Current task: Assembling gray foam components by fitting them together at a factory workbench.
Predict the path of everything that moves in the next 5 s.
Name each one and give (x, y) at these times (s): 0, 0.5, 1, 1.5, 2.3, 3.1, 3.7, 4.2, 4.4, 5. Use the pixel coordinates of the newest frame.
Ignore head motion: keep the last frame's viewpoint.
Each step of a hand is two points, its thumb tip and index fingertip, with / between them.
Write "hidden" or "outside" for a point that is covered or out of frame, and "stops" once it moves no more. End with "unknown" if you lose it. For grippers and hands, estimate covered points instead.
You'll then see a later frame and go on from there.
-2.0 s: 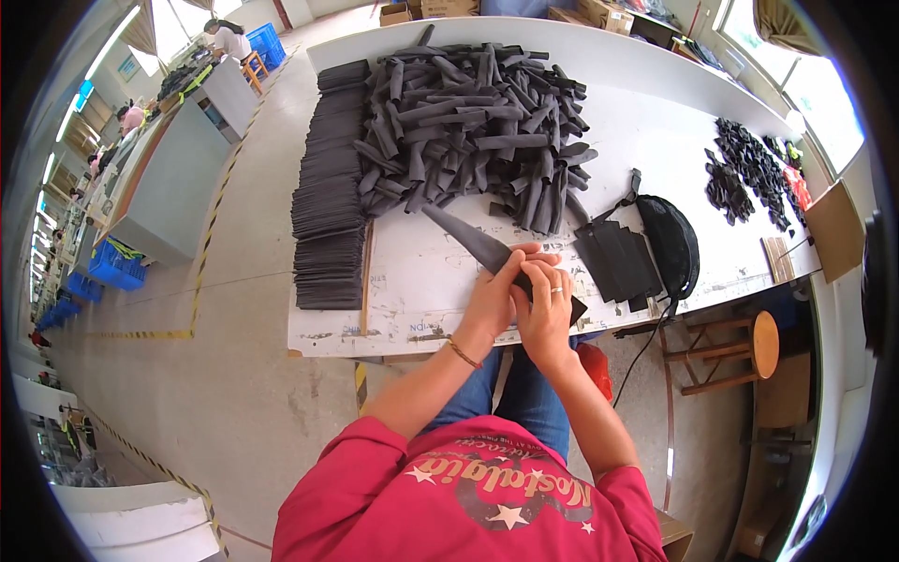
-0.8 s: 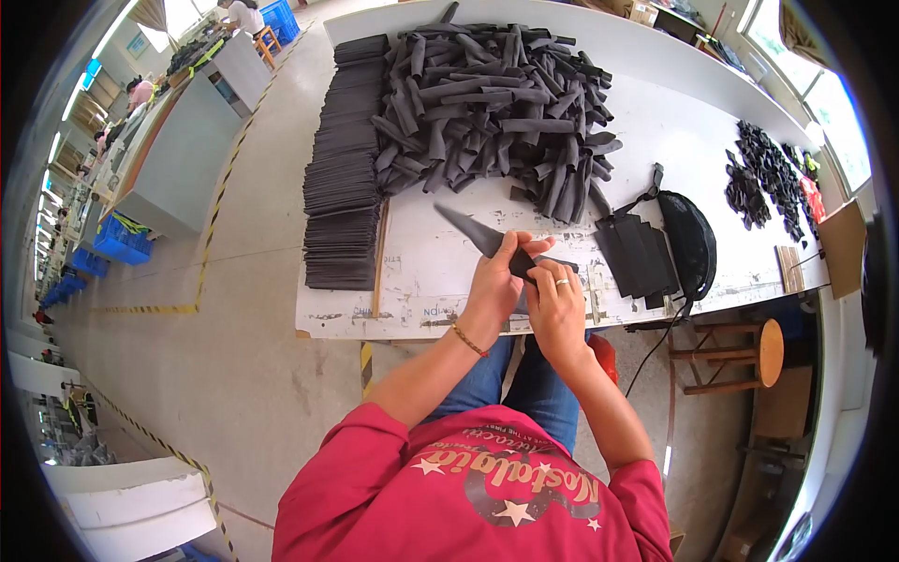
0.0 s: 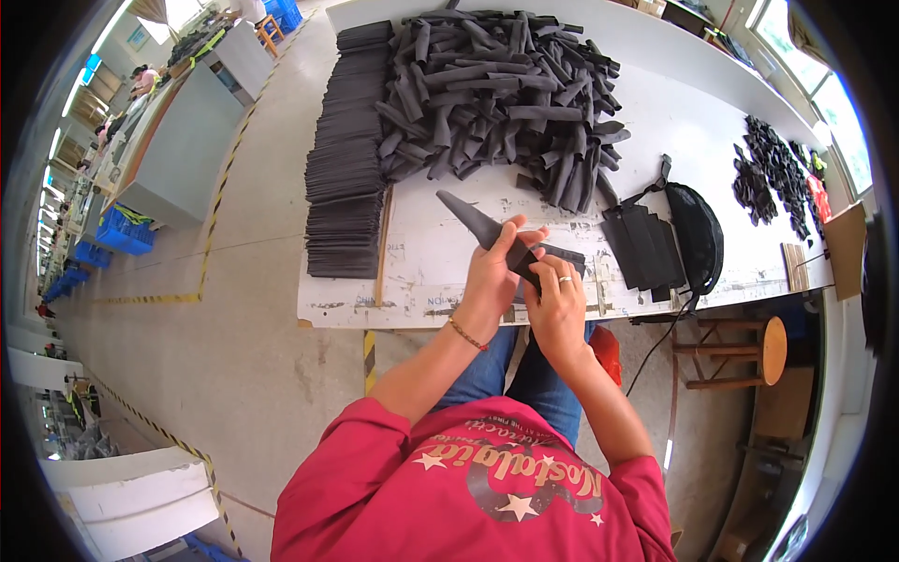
gray fabric sleeve: (482, 228) (484, 234) (494, 247) (495, 243) (494, 244) (501, 247) (504, 247) (493, 236) (499, 239) (519, 243)
left hand: (511, 227)/(531, 229) (512, 232)/(533, 238) (495, 221)/(515, 218) (506, 233)/(525, 226) (503, 227)/(518, 222) (474, 206)/(496, 205) (459, 209)/(478, 204) (436, 200)/(454, 193) (443, 203)/(460, 195) (487, 233)/(492, 237)
right hand: (531, 282)/(535, 267) (539, 293)/(545, 284) (541, 297)/(547, 286) (538, 287)/(544, 282) (537, 295)/(543, 289) (537, 290)/(544, 285) (532, 273)/(536, 259) (553, 302)/(558, 290) (542, 273)/(542, 266) (565, 273)/(560, 261)

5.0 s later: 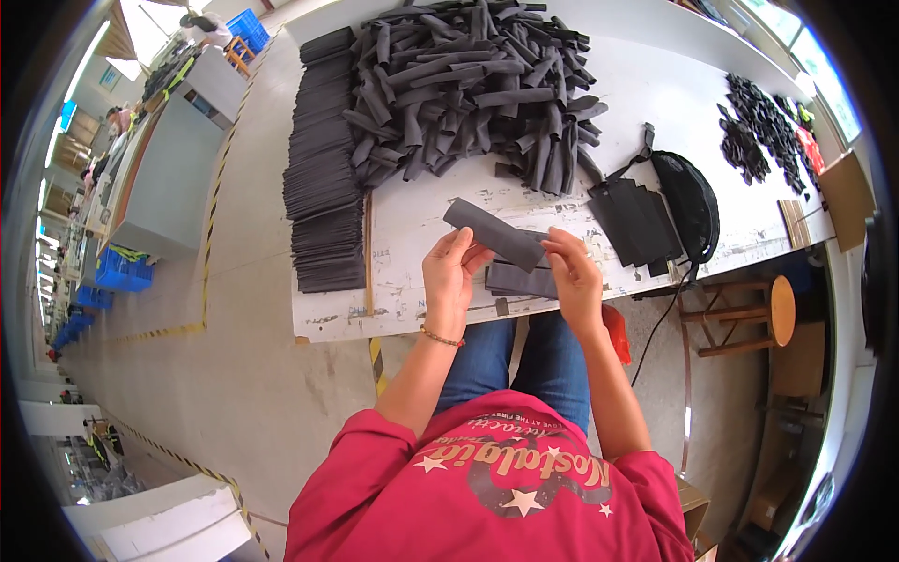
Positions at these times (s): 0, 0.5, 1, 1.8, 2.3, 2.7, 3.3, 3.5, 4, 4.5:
gray fabric sleeve: (494, 235) (533, 247) (534, 236) stops
gray fabric sleeve: hidden hidden hidden (401, 165) (449, 198) (454, 211) (470, 216) (469, 219) (473, 216) (480, 218)
black flat insert strip: hidden hidden hidden (597, 230) (595, 236) (535, 260) (526, 248) (527, 246) (526, 247) (546, 239)
left hand: (466, 228)/(472, 230) (472, 229)/(478, 231) (388, 150)/(385, 151) (402, 172)/(401, 174) (450, 204)/(454, 200) (466, 208)/(466, 205) (485, 216)/(486, 215) (485, 217)/(487, 215) (485, 212)/(486, 210) (499, 220)/(494, 206)
right hand: (551, 258)/(544, 245) (574, 246)/(573, 243) (605, 250)/(609, 243) (607, 258)/(611, 242) (590, 256)/(607, 248) (537, 279)/(547, 253) (538, 264)/(539, 246) (542, 259)/(544, 246) (541, 262)/(541, 245) (550, 251)/(548, 232)

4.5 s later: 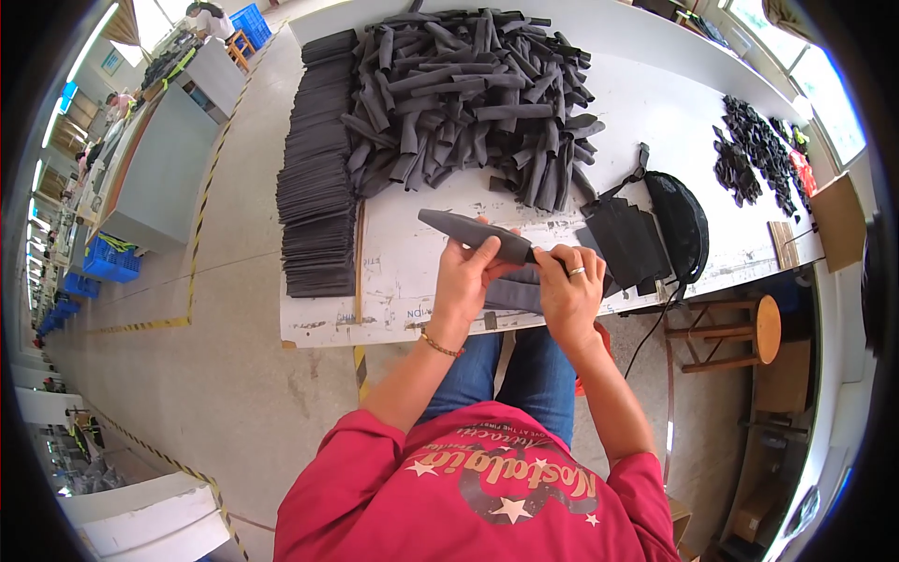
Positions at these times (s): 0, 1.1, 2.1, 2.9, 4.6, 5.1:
gray fabric sleeve: (475, 233) (454, 244) (454, 242) (459, 240) (536, 268) (536, 268)
left hand: (493, 236)/(489, 222) (474, 229)/(492, 226) (475, 223)/(493, 212) (485, 223)/(505, 212) (405, 174)/(403, 176) (408, 167)/(406, 167)
right hand: (542, 270)/(541, 251) (525, 296)/(536, 286) (523, 277)/(530, 270) (517, 270)/(523, 268) (592, 269)/(596, 266) (587, 278)/(590, 269)

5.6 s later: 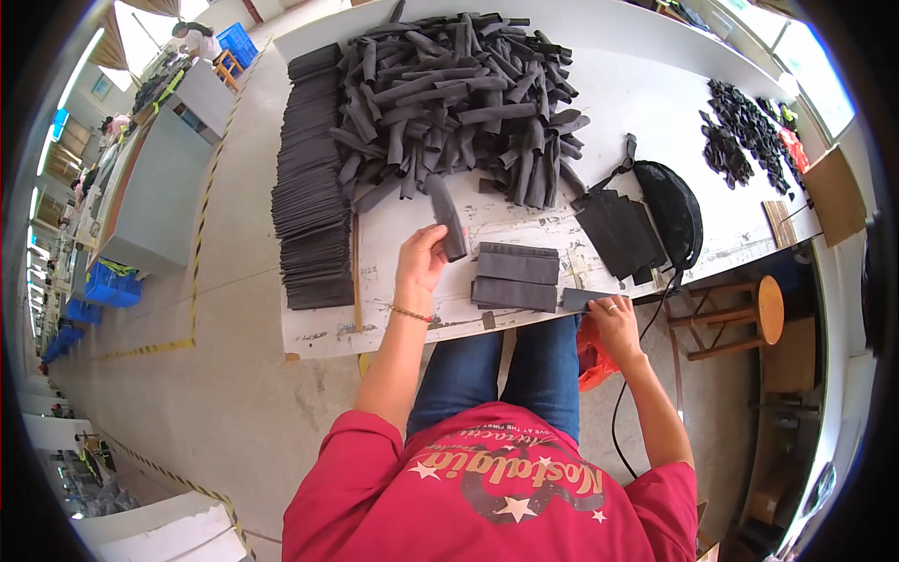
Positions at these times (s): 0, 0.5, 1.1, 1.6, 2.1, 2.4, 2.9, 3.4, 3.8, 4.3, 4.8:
gray fabric sleeve: (445, 216) (468, 224) (485, 234) (487, 234) (455, 233) (439, 237) (449, 235) (463, 246) stops
black flat insert strip: (590, 301) (555, 282) (546, 265) (549, 265) (518, 275) (500, 270) (489, 277) hidden hidden hidden hidden
left hand: (441, 225)/(443, 222) (471, 225)/(474, 217) (486, 233)/(496, 230) (492, 237)/(500, 229) (505, 236)/(517, 228) (488, 232)/(499, 230) (484, 233)/(504, 233) (473, 230)/(493, 222) stops
right hand: (600, 316)/(595, 301) (549, 290)/(560, 267) (546, 278)/(547, 261) (550, 273)/(550, 256) (505, 277)/(517, 246) (513, 286)/(520, 272) (502, 279)/(506, 264) (515, 281)/(519, 274) (509, 279)/(513, 274) (509, 277)/(512, 272) (534, 253)/(527, 259)

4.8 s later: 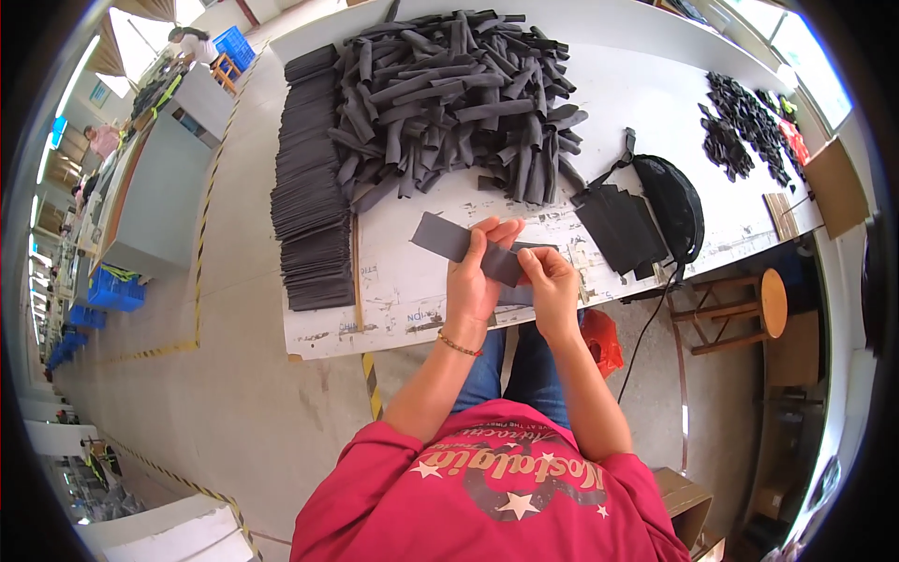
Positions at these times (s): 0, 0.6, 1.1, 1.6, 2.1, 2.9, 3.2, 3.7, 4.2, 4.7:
gray fabric sleeve: (466, 247) (491, 233) (490, 248) (487, 254) (485, 267) (524, 258) stops
gray fabric sleeve: hidden hidden hidden hidden hidden hidden hidden (513, 158) (472, 194) (482, 211)
black flat insert strip: hidden hidden hidden hidden hidden hidden hidden (588, 289) (572, 260) (537, 262)
left hand: (471, 228)/(492, 218) (447, 225)/(458, 220) (471, 236)/(476, 234) (459, 227)/(468, 217) (452, 230)/(464, 225) (386, 183)/(384, 181) (457, 149)/(451, 149) (515, 175)/(506, 175) (468, 197)/(476, 200) (486, 207)/(490, 208)
right hand: (537, 250)/(530, 257) (530, 266)/(533, 254) (535, 278)/(537, 246) (560, 257)/(532, 265) (533, 274)/(531, 278) (594, 256)/(598, 254) (602, 252)/(608, 239) (592, 317)/(596, 293) (570, 276)/(583, 261) (540, 279)/(546, 253)

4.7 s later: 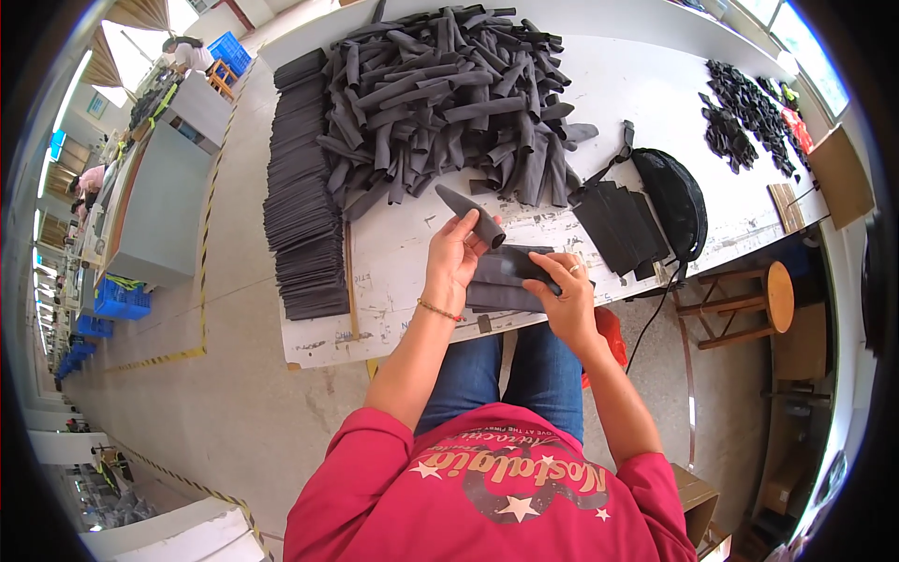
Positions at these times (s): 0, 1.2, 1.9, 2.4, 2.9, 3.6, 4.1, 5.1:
gray fabric sleeve: (469, 215) (473, 226) (467, 227) (429, 221) (439, 228) (458, 239) (465, 242) (461, 252)
black flat insert strip: (525, 267) (533, 261) (520, 274) (506, 257) (508, 260) (514, 262) hidden hidden
left hand: (473, 211)/(477, 211) (505, 231)/(514, 217) (504, 234)/(521, 233) (473, 222)/(489, 218) (477, 224)/(494, 222) (461, 219)/(481, 210) (474, 229)/(495, 218) (433, 217)/(454, 212)
right hand: (529, 285)/(535, 257) (528, 267)/(532, 247) (516, 285)/(525, 265) (533, 289)/(543, 264) (528, 285)/(530, 272) (517, 278)/(517, 271) (516, 275)/(517, 272) (508, 290)/(510, 283)

